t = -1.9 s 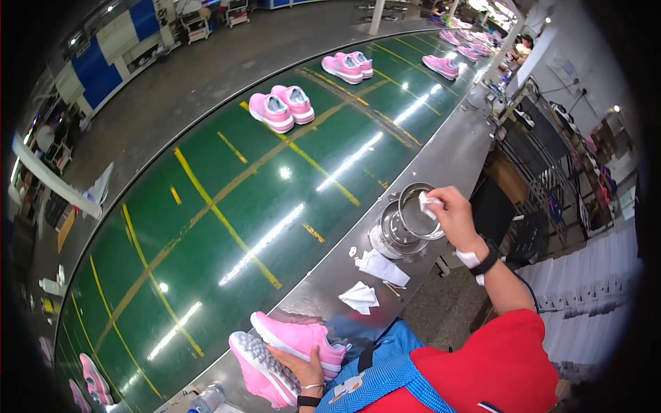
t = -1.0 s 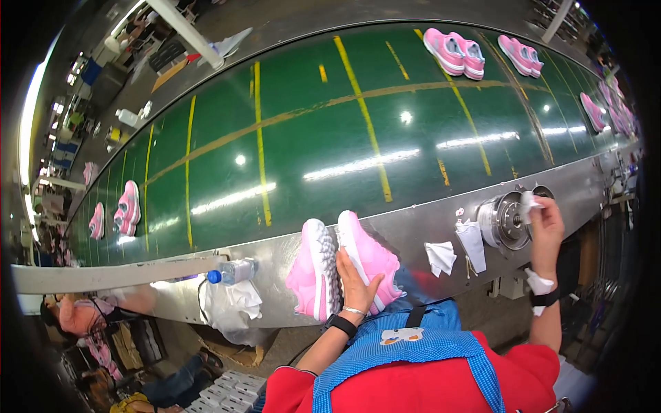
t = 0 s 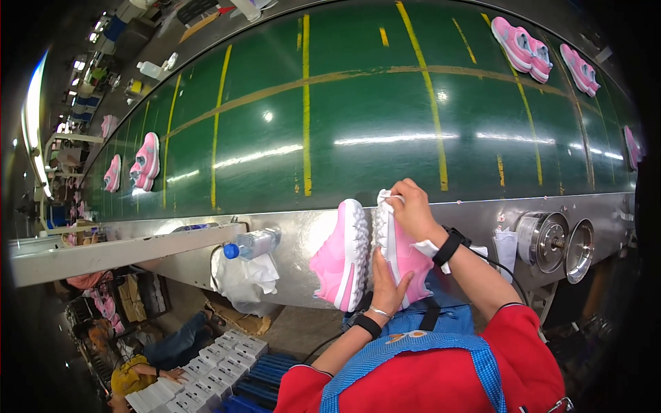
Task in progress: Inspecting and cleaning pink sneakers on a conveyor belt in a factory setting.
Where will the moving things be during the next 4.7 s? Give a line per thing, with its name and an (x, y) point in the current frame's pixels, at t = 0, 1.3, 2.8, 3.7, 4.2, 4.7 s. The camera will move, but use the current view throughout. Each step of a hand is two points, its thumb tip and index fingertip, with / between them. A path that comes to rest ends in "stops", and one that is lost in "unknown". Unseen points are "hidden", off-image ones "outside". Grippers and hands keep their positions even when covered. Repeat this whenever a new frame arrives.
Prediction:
pink sneaker: (342, 257) (347, 258) (347, 257) (343, 249) (329, 252) (339, 246)
pink sneaker: (403, 251) (397, 264) (394, 250) (408, 246) (408, 247) (393, 239)
small white cleaning cloth: (388, 198) (355, 209) (577, 253) stops
left hand: (410, 273)/(379, 250) (351, 286)/(347, 281) (332, 286)/(330, 282) (333, 292)/(336, 271) (317, 285)/(305, 259) (336, 293)/(324, 264)
right hand: (393, 199)/(395, 197) (362, 217)/(359, 213) (418, 266)/(416, 241) (423, 279)/(425, 243) (435, 286)/(437, 251) (404, 284)/(406, 251)

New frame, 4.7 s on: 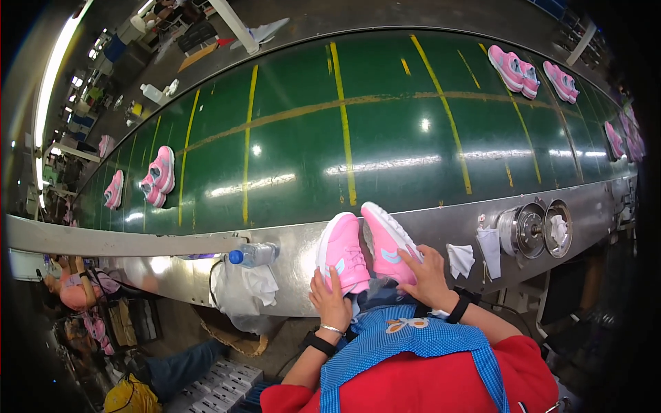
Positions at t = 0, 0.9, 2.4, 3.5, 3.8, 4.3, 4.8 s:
pink sneaker: (343, 253) (337, 261) (331, 262) (333, 262) (330, 259) (326, 250) (337, 242)
pink sneaker: (391, 244) (401, 248) (402, 243) (400, 250) (399, 245) (405, 228) (396, 232)
left hand: (341, 299)/(330, 269) (313, 262)/(322, 259) (309, 255)/(323, 252) (309, 261)/(327, 259) (307, 257)/(326, 255) (300, 243)/(318, 241) (315, 240)/(337, 232)
right hand: (405, 285)/(404, 251) (420, 239)/(408, 241) (428, 226)/(409, 240) (425, 240)/(410, 245) (424, 238)/(410, 241) (431, 215)/(412, 216) (421, 216)/(395, 216)

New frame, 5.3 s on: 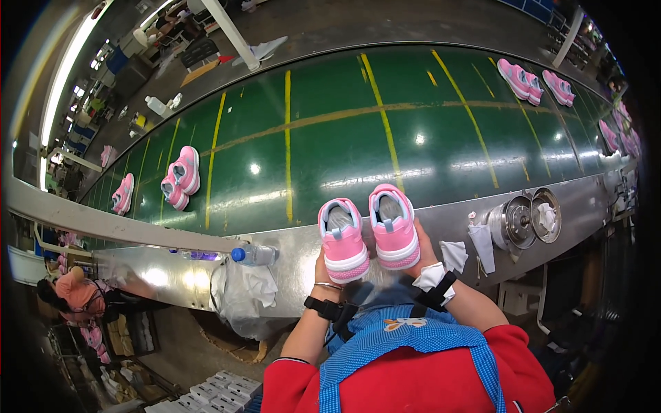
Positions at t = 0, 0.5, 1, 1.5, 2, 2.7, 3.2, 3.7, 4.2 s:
pink sneaker: (343, 240) (352, 249) (381, 214) (429, 132) (466, 127) stops
pink sneaker: (393, 226) (388, 235) (414, 194) (456, 124) (488, 127) stops
pink sneaker: (174, 186) (174, 186) (174, 186) (174, 186) (174, 186) (187, 180) (195, 180) (162, 269) (206, 387)
pink sneaker: (187, 170) (187, 170) (187, 170) (187, 170) (187, 170) (199, 165) (208, 164) (149, 242) (217, 354)
left hand: (327, 241)/(347, 233) (338, 267)/(344, 262) (351, 258)/(353, 255) (336, 306)/(331, 302) (199, 282)/(188, 276) (204, 184)/(203, 169) (222, 176)/(217, 169) (167, 243)/(165, 244) (233, 366)/(226, 349)
right hand: (416, 217)/(389, 219) (405, 269)/(405, 253) (403, 258)/(403, 239) (445, 162)/(442, 140) (360, 182)/(367, 181) (148, 234)/(151, 198) (153, 242)/(146, 206) (149, 231)/(140, 202) outside

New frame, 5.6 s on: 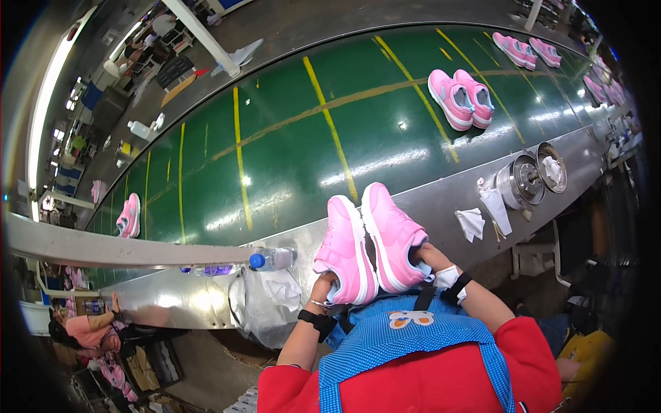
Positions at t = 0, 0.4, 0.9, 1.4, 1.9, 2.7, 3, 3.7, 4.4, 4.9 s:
pink sneaker: (345, 251) (350, 237) (352, 236) (345, 240) (340, 247) (335, 238) (341, 248) (330, 249) (326, 252) (324, 251)
pink sneaker: (393, 237) (398, 231) (398, 229) (402, 230) (412, 229) (389, 223) (385, 233) (385, 232) (385, 229) (383, 227)
left hand: (335, 273)/(341, 265) (341, 258)/(347, 252) (342, 260)/(349, 252) (338, 256)/(338, 244) (326, 265)/(325, 249) (335, 275)/(318, 247) (340, 269)/(318, 248) (308, 242)/(321, 247) (305, 242)/(320, 246) (302, 242)/(319, 245)
right hand: (411, 255)/(402, 249) (414, 245)/(404, 241) (415, 239)/(404, 240) (417, 238)/(407, 234) (430, 243)/(422, 221) (412, 254)/(411, 219) (400, 252)/(406, 218) (399, 219)/(390, 221) (400, 216)/(390, 220) (402, 213)/(389, 217)

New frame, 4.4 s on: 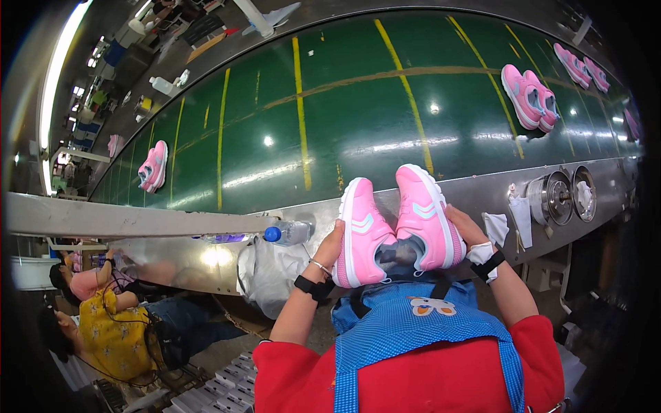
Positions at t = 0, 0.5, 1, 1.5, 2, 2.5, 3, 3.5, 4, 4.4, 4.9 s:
pink sneaker: (428, 219) (426, 216) (421, 214) (421, 213) (411, 225) (415, 219) (431, 231) (433, 240) (431, 235) (434, 236) (416, 224)
small white cleaning cloth: (584, 194) (584, 194) (584, 194) (584, 194) (584, 194) (570, 196) (511, 204) (437, 234) (441, 244) (439, 238) (433, 228)
left hand: (339, 219)/(352, 226) (335, 218)/(351, 224) (328, 219)/(347, 223) (348, 230)/(348, 225) (345, 246)/(325, 230) (424, 264)/(403, 255) (443, 263)/(426, 270) (435, 273)/(425, 279) (437, 272)/(421, 281) (443, 273)/(428, 280) (426, 266)/(413, 259)
right hand: (446, 208)/(433, 210) (448, 206)/(433, 206) (444, 206)/(429, 205) (442, 211)/(433, 202) (531, 221)/(534, 209) (572, 199)/(570, 195) (521, 213)/(518, 204) (440, 242)/(438, 239) (447, 248)/(444, 244) (448, 242)/(446, 240) (439, 229)/(433, 225)

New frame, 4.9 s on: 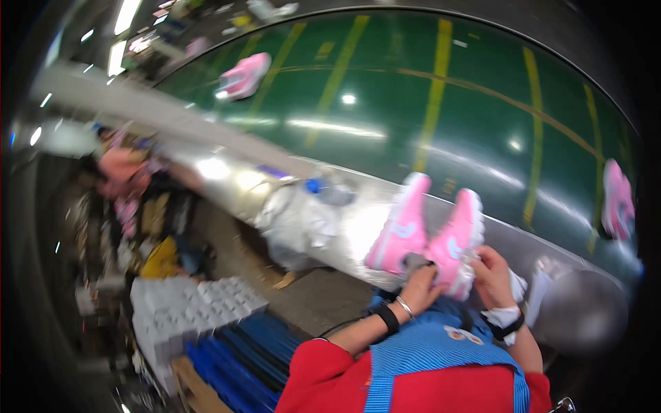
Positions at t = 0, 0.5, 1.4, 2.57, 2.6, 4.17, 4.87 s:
pink sneaker: (400, 227) (413, 230) (424, 225) (423, 226) (421, 226) (451, 225) (448, 227)
pink sneaker: (456, 244) (475, 250) (475, 250) (475, 250) (475, 250) (498, 243) (495, 243)
small white cleaning cloth: (470, 257) (447, 246) (416, 237) (601, 308) (602, 307) (600, 312) (600, 312)
left hand: (443, 286)/(436, 273) (405, 245)/(391, 233) (412, 248)/(401, 235) (406, 244)/(392, 220) (406, 245)/(392, 219) (426, 248)/(439, 240) (424, 251)/(435, 238)
right hand: (474, 261)/(471, 254) (455, 243)/(451, 233) (430, 243)/(425, 237) (601, 320)/(607, 311) (602, 320)/(608, 309) (503, 263)/(493, 256) (508, 257)/(492, 252)

